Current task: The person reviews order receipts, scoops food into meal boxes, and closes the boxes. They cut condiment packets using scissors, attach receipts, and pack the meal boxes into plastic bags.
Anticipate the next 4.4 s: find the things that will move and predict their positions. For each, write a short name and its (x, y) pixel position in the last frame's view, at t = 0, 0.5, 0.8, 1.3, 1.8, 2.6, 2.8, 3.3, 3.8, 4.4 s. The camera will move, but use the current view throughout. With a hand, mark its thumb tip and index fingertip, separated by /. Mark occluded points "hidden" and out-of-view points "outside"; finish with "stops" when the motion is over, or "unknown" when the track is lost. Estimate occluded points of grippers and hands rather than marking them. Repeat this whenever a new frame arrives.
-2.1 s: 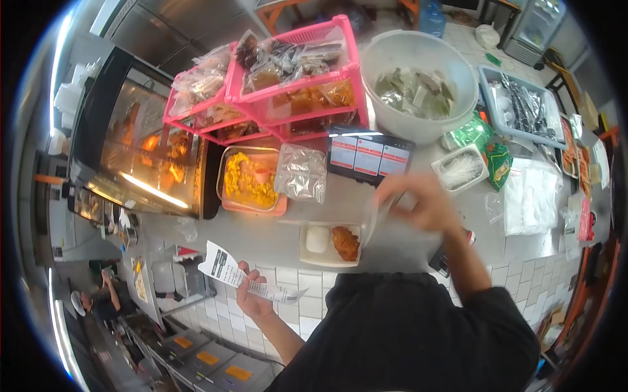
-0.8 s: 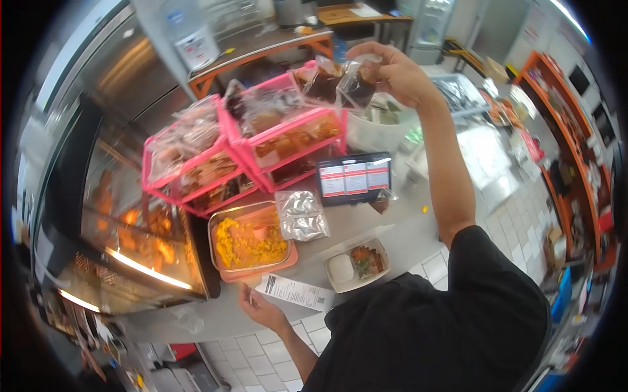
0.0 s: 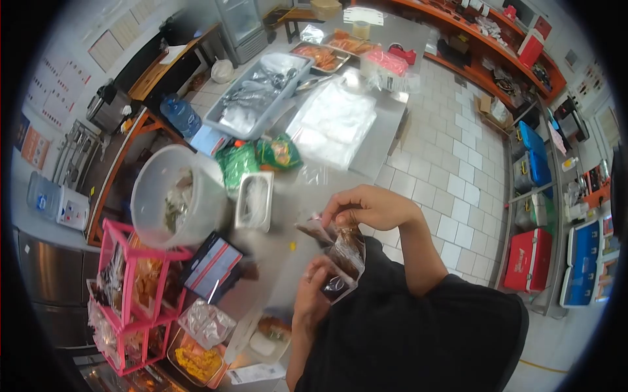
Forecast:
strip of brown sauce packets: (339, 251) (331, 172) (341, 125) (357, 127) (357, 140) (358, 135) (360, 134) (359, 134) (354, 128) (354, 128)
single brown sauce packet: hidden hidden hidden (356, 138) (355, 161) (358, 157) (361, 157) (361, 156) (367, 153) (393, 214)
metal scissors: hidden hidden hidden hidden hidden (384, 147) (384, 150) (384, 152) (378, 152) (352, 157)
left hand: (323, 270)/(329, 255) (318, 145)/(330, 147) (329, 94)/(338, 96) (356, 137)/(346, 143) (363, 149)/(349, 158) (366, 143)/(350, 154) (368, 141)/(353, 154) (368, 139)/(353, 154) (376, 137)/(361, 151) (398, 197)/(383, 211)
right hand: (336, 223)/(328, 225) (395, 87)/(392, 87) (400, 54)/(396, 53) (363, 40)/(357, 39) (383, 49)/(374, 47) (391, 129)/(387, 143) (390, 135)/(386, 146) (390, 137)/(386, 145) (382, 137)/(381, 144) (356, 138)/(354, 154)

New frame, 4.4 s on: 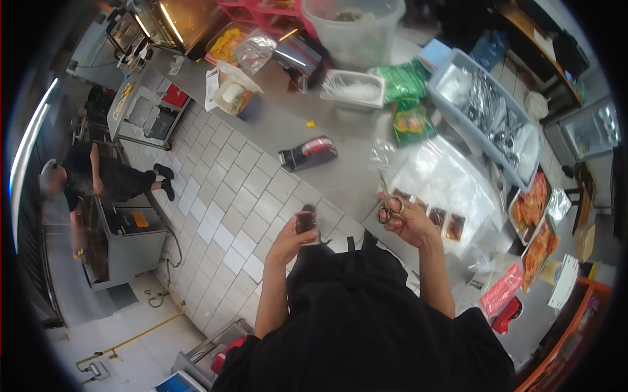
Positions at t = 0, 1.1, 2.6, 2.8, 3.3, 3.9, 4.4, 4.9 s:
single brown sauce packet: (305, 224) (229, 88) hidden hidden hidden hidden hidden hidden
metal scissors: (389, 203) (373, 131) stops
left hand: (318, 234)/(313, 216) (194, 98)/(201, 100) (229, 87)/(236, 82) (227, 80)/(233, 85) (225, 88)/(226, 94) (224, 90)/(232, 81) (217, 107)/(227, 100) (213, 109)/(220, 107)
right hand: (391, 199)/(379, 195) (210, 148)/(216, 140) (242, 106)/(253, 107) (241, 99)/(248, 111) (245, 106)/(252, 113) (238, 107)/(252, 103) (226, 118)/(230, 101) (226, 123)/(225, 109)

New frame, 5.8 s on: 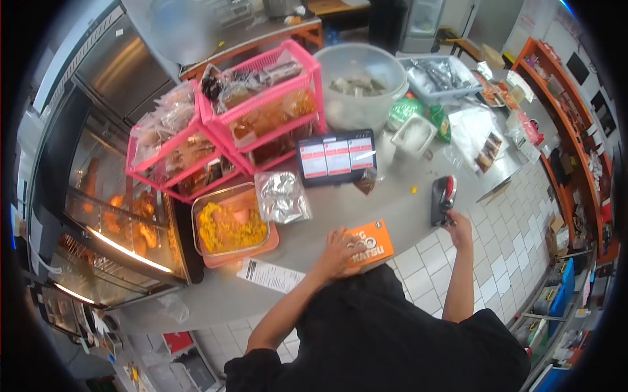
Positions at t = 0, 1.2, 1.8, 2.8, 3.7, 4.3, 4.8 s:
white order receipt: (272, 275) (272, 275) (272, 275) (272, 275) (293, 275) (321, 239) (369, 229)
orange-lidded meal box: (363, 246) (371, 230) stops
left hand: (360, 265)/(365, 248) (374, 250)/(374, 232) (375, 252)/(374, 232) (339, 241)/(338, 237) (296, 284)/(285, 273) (322, 241)/(309, 233) (382, 240)/(357, 214)
right hand: (453, 211)/(449, 211) (400, 245)/(405, 229) (377, 244)/(387, 240) (406, 256)/(408, 259) (388, 243)/(383, 235) (399, 231)/(393, 222) (391, 233)/(389, 220)

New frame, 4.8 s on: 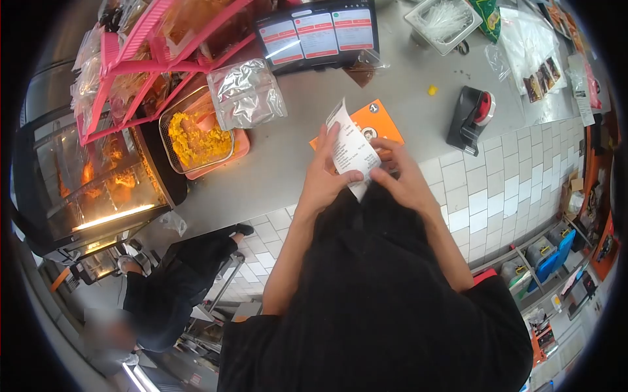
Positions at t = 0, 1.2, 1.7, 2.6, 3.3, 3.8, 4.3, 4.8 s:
strip of brown sauce packets: (542, 79) (542, 79) (542, 79) (546, 84) (551, 48) (544, 30) (544, 30) hidden
clear plastic bag: hidden hidden hidden (532, 55) (532, 55) (532, 55) (532, 55) (551, 70)
left hand: (364, 175)/(336, 125) (307, 203)/(288, 194) (332, 268)/(323, 264) (345, 204)/(340, 195) (342, 168)/(331, 161) (343, 169)/(334, 163) (339, 170)/(333, 163) (323, 165)/(322, 156)
right hand: (380, 165)/(381, 143) (413, 187)/(413, 183) (418, 213)/(418, 209) (557, 109)/(557, 102) (564, 56)/(561, 54) (546, 72)/(547, 70) (568, 59)/(567, 56) (582, 65)/(580, 59)

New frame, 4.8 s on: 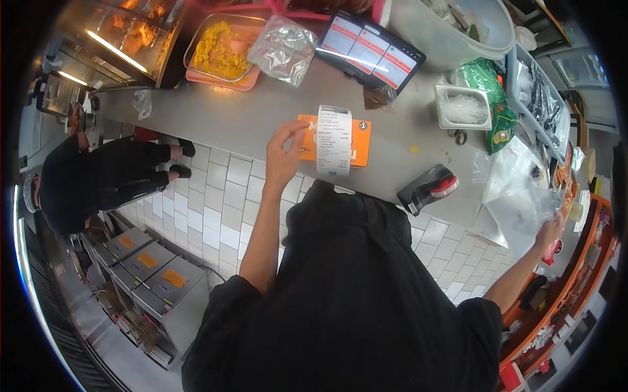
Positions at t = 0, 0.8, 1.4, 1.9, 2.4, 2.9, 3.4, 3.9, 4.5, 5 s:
clear plastic bag: (522, 201) (515, 197) (444, 226) (353, 236) (342, 171) (242, 152) (216, 197) (268, 175) (269, 195) (287, 220)
left hand: (301, 131)/(305, 125) (277, 131)/(282, 126) (350, 208)/(367, 169) (279, 181)/(333, 158) (231, 177)/(242, 174) (191, 197)/(191, 195) (180, 189)/(175, 203) (250, 188)/(234, 171) (212, 190)/(204, 178) (269, 250)/(275, 248)
right hand: (555, 217)/(556, 213) (547, 206)/(552, 205) (502, 288)/(493, 247) (423, 254)/(397, 214) (392, 144)/(356, 137) (188, 202)/(185, 175) (233, 224)/(232, 196) (253, 200)/(271, 199) (350, 192)/(333, 176) (331, 181)/(310, 162)

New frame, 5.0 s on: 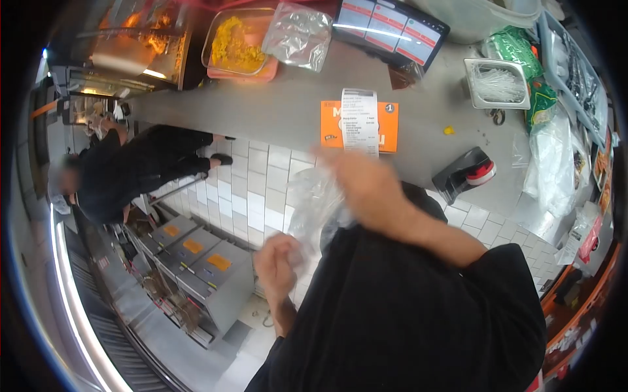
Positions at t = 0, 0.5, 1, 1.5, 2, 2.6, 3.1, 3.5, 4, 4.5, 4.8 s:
white order receipt: (360, 122) (360, 122) (370, 118) (378, 94) (117, 134) (51, 126) (59, 89) stops
clear plastic bag: (314, 211) (301, 200) (246, 171) (219, 178) (182, 157) (171, 149) (164, 149) (162, 152) (159, 157) (159, 171) (159, 170)
left hand: (288, 245)/(294, 244) (257, 232)/(243, 218) (235, 195)/(222, 174) (211, 197)/(207, 185) (174, 177)/(172, 167) (165, 163)/(164, 154) (159, 160)/(158, 151) (158, 162)/(157, 152) (156, 167)/(153, 156) (156, 178)/(154, 167) (157, 178)/(155, 168)
right hand: (345, 176)/(321, 159) (371, 157)/(350, 122) (377, 103)/(400, 81) (380, 73)/(388, 49) (123, 131)/(115, 116) (50, 110)/(47, 99) unknown

